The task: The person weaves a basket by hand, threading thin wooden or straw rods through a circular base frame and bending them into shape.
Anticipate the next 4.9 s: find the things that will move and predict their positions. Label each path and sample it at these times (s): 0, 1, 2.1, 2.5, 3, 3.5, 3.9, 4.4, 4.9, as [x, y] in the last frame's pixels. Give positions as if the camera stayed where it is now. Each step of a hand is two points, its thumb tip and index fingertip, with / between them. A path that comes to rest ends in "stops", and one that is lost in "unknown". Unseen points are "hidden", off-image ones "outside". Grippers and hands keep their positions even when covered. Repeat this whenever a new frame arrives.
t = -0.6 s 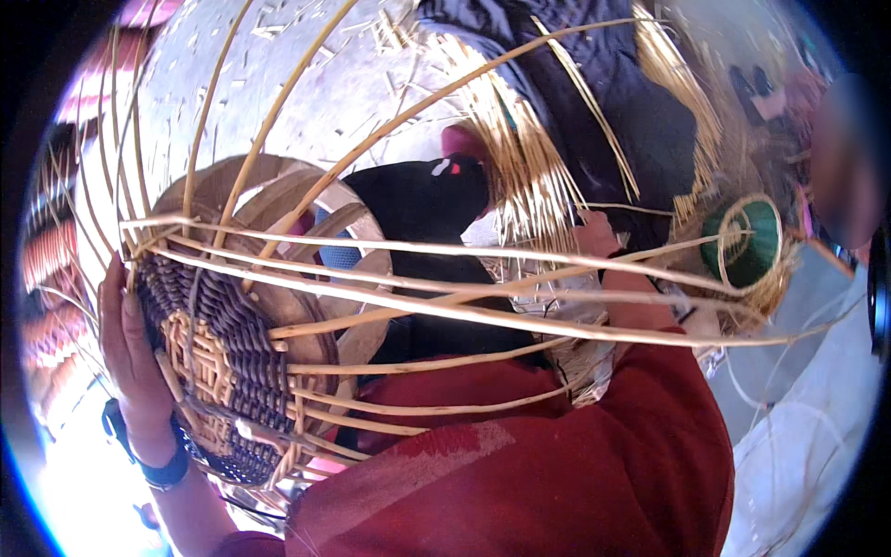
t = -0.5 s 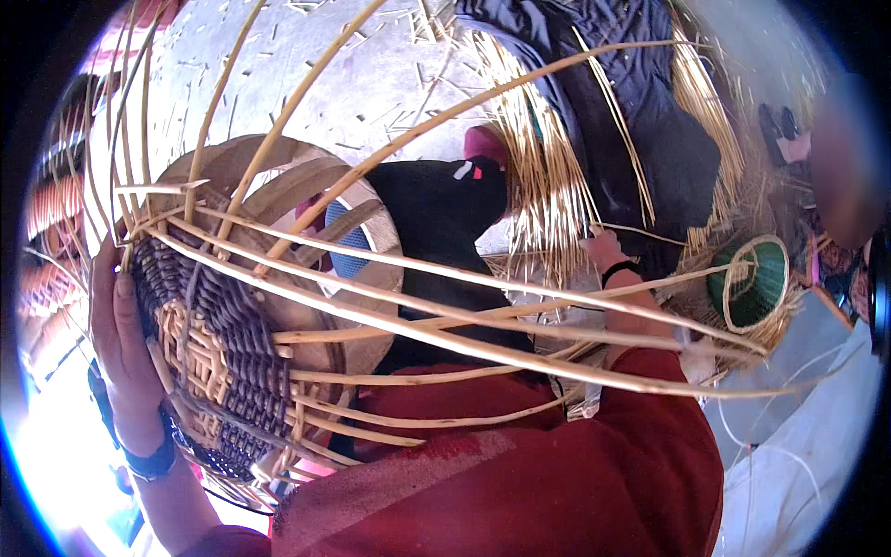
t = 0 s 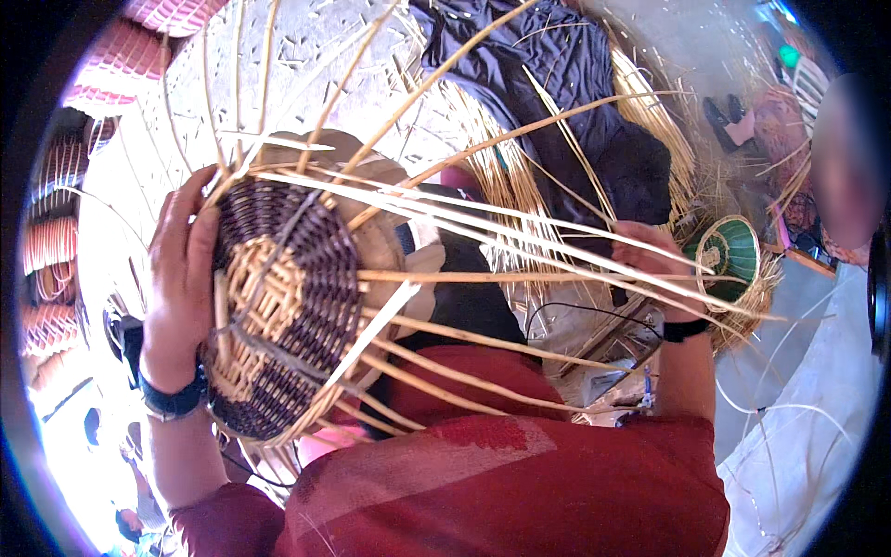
oval wicker basket with long spokes: [276, 299] [200, 374] [332, 235] [333, 243] [351, 234] [357, 240] [362, 239] [376, 242] [379, 223]
thin pale weaving rod: [578, 198] hidden [485, 130] [708, 21] [722, 49] [765, 179] [765, 188] [768, 129] [790, 117]
left hand: [215, 227]/[217, 189] [81, 252]/[152, 180] [352, 127]/[346, 93] [372, 121]/[369, 106] [348, 87]/[354, 92] [375, 71]/[387, 97] [358, 59]/[380, 87] [363, 56]/[382, 70] [371, 47]/[392, 64]
right hand: [642, 251]/[625, 234] [161, 184]/[132, 148] [406, 96]/[433, 86] outside [372, 71]/[328, 29] [437, 113]/[432, 93] [437, 102]/[425, 93] [422, 86]/[414, 91] [457, 90]/[458, 76]

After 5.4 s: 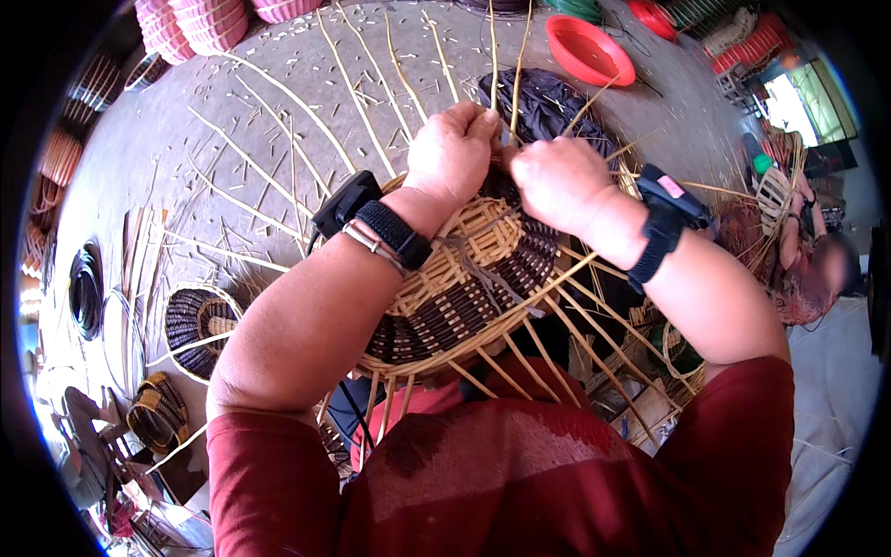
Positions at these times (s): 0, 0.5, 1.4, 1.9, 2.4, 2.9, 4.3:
oval wicker basket with long spokes: [462, 267] [433, 256] [414, 267] [410, 276] [414, 278] [415, 280] [365, 297]
thin pale weaving rod: [703, 187] [595, 227] [584, 270] hidden hidden hidden hidden
left hand: [504, 129]/[503, 145] [481, 166]/[477, 157] [456, 192]/[481, 168] [467, 199]/[493, 164] [508, 263]/[503, 198] [508, 270]/[512, 201] [464, 269]/[513, 225]
right hand: [538, 185]/[539, 189] [554, 183]/[560, 193] [531, 221]/[510, 216] [529, 208]/[549, 230] [531, 190]/[557, 183] [556, 228]/[553, 211] [503, 305]/[496, 260]

